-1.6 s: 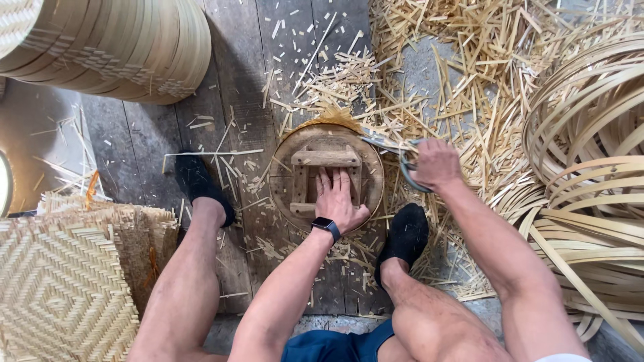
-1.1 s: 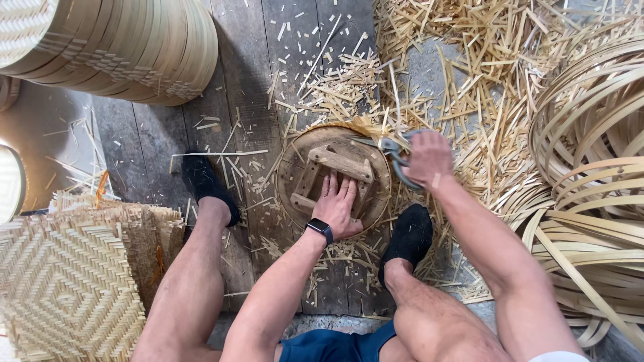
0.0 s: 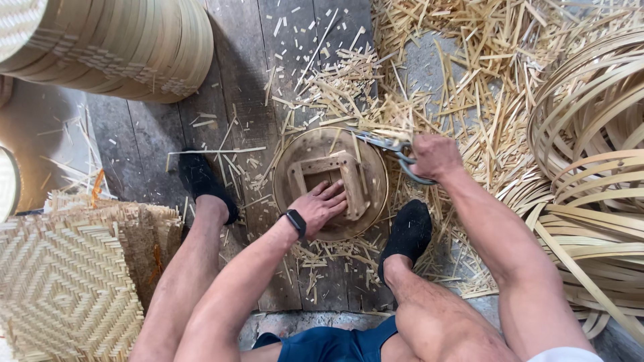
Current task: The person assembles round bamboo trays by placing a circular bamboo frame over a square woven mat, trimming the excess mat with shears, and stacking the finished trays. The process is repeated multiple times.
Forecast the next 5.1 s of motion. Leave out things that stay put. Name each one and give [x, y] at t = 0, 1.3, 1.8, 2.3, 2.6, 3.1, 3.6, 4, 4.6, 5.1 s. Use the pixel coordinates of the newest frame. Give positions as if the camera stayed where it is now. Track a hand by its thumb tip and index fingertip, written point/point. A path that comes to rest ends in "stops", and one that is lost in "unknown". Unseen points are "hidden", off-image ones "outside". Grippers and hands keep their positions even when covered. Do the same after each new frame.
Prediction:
large metal shears: [399, 148] [463, 114] stops
round wooden mold with square handle: [330, 183] [341, 185] [333, 190] [337, 175] [335, 172] [348, 157] [386, 183] [352, 175] [313, 165] [313, 165]
round woven bamboo tray: [330, 183] [339, 186] [333, 191] [338, 175] [336, 171] [332, 148] [263, 132] [319, 160] [353, 116] [5, 36]
left hand: [321, 227]/[349, 199] [361, 133]/[352, 130] [288, 159]/[286, 158] [317, 228]/[313, 220] [318, 224]/[312, 220] [312, 207]/[297, 182] [186, 147]/[202, 146] [262, 138]/[248, 131] [317, 186]/[328, 170] [59, 28]/[62, 11]
right hand: [412, 155]/[424, 154] [386, 179]/[390, 180] [382, 200]/[387, 197] [391, 195]/[392, 193] [388, 192]/[391, 189] [367, 149]/[343, 147] [422, 175]/[394, 161] [405, 195]/[385, 199] [395, 203]/[388, 209] [392, 202]/[386, 207]

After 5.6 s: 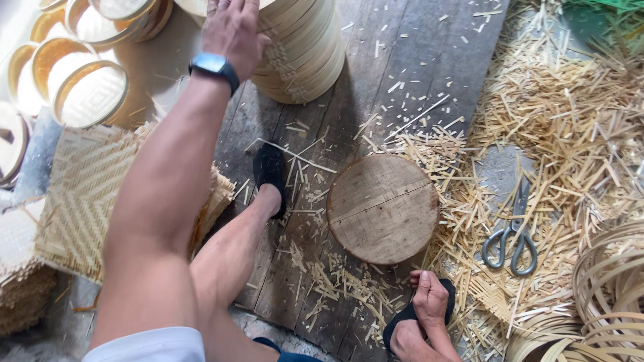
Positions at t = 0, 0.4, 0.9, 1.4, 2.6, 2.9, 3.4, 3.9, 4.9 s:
square woven bamboo mat: [86, 201] [124, 201] [271, 180] [386, 212] [395, 207] [374, 202] [373, 193] [376, 186] [379, 195]
left hand: [264, 36]/outside [195, 215]/[156, 183] [298, 230]/[303, 216] [349, 213]/[337, 195] [343, 197]/[334, 190] [329, 192]/[321, 180] [334, 182]/[307, 156] [334, 172]/[311, 153] [336, 181]/[317, 165]
right hand: [424, 270]/[415, 271] [427, 271]/[417, 271] [447, 257]/[432, 254] [428, 234]/[436, 236] [382, 245]/[394, 216] [482, 270]/[512, 255] outside outside outside

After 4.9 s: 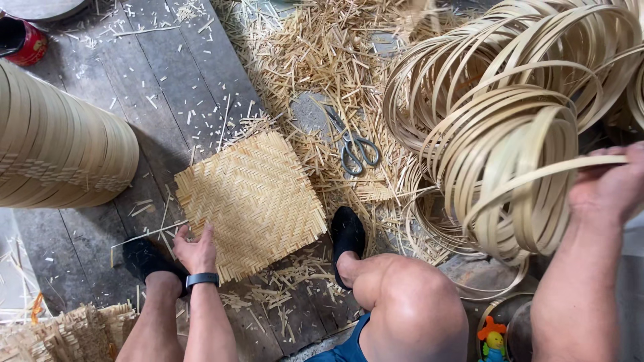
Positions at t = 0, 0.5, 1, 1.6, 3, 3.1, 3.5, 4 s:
thin bamboo hoop: [548, 196] [571, 203] outside [311, 148] [304, 173] [298, 173] [293, 186] [305, 216]
left hand: [210, 225]/[186, 228] [213, 223]/[189, 224] [218, 209]/[196, 209] [220, 174]/[243, 168] [314, 248]/[300, 250] [314, 241]/[300, 237] [193, 181]/[199, 174] [237, 194]/[254, 213]
right hand: [632, 148]/[622, 155] [625, 133]/[630, 121] [573, 153]/[565, 150] [393, 111]/[377, 129] [365, 100]/[354, 110] [361, 106]/[348, 116] [340, 120]/[332, 145] [266, 185]/[303, 165]

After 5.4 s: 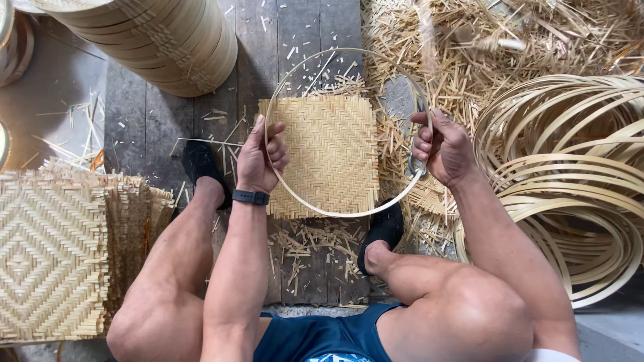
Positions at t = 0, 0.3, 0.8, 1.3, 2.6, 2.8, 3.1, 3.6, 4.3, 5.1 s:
square woven bamboo mat: [320, 156] [320, 156] [320, 156] [320, 156] [320, 156] [320, 156] [326, 144] [323, 155] [324, 165] [321, 170]
thin bamboo hoop: [348, 133] [351, 155] [325, 115] [318, 148] [318, 151] [318, 154] [325, 148] [322, 152] [324, 164] [321, 170]
left hand: [257, 119]/[281, 129] [264, 125]/[270, 146] [237, 125]/[252, 122] [265, 152]/[260, 148] [266, 160]/[261, 159] [269, 161]/[264, 159] [316, 109]/[312, 98] [318, 107]/[317, 110] [302, 114]/[299, 120] [261, 159]/[262, 166]
right hand: [437, 108]/[415, 119] [429, 100]/[433, 126] [397, 122]/[395, 106] [372, 151]/[373, 129] [371, 155]/[375, 151] [368, 156]/[373, 151] [304, 206]/[298, 169] [323, 118]/[323, 112] [357, 119]/[358, 139] [382, 154]/[386, 159]

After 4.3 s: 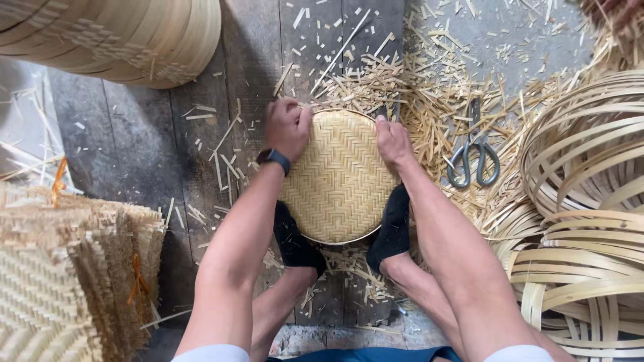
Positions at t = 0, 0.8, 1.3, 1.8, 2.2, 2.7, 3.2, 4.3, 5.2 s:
large metal shears: [473, 139] [473, 139] [473, 139] [473, 139] [473, 139] [473, 139] [473, 139] [436, 159] [412, 177]
round wooden mold with square handle: hidden hidden [339, 167] [344, 192] [341, 196] [345, 197] [346, 196] [333, 181] [331, 179]
square woven bamboo mat: [337, 176] [334, 191] [342, 196] [345, 196] [341, 200] [346, 199] [347, 199] [334, 182] [332, 179]
thin bamboo hoop: [337, 177] [334, 191] [342, 201] [345, 196] [341, 200] [346, 199] [347, 199] [334, 182] [332, 179]
left hand: [310, 109]/[306, 112] [259, 169]/[260, 169] [237, 171]/[260, 167] [321, 196]/[285, 184] [326, 215]/[288, 190] [343, 147]/[335, 130] [339, 145]/[330, 126] [367, 206]/[364, 167] [357, 213]/[367, 170]
right hand: [383, 115]/[381, 139] [414, 181]/[417, 182] [451, 158]/[415, 160] [374, 183]/[387, 156] [358, 198]/[362, 162] [381, 174]/[399, 159] [383, 170]/[397, 158] [422, 186]/[447, 182] [414, 182]/[426, 182]

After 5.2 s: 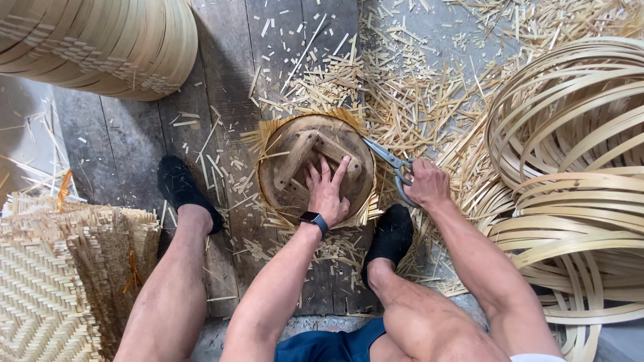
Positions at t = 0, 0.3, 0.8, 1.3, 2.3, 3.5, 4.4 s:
large metal shears: [396, 164] [398, 155] [407, 156] [393, 154] [377, 135] [397, 148] [385, 149]
left hand: [344, 200]/[347, 157] [339, 205]/[352, 166] [352, 197]/[330, 161] [358, 207]/[337, 165] [330, 224]/[345, 182] [338, 213]/[347, 167] [353, 198]/[325, 161]
right hand: [401, 169]/[413, 168] [402, 161]/[419, 163] [406, 161]/[422, 160] [403, 161]/[415, 157] [396, 146]/[410, 142] [405, 154]/[422, 154] [400, 159]/[415, 153]

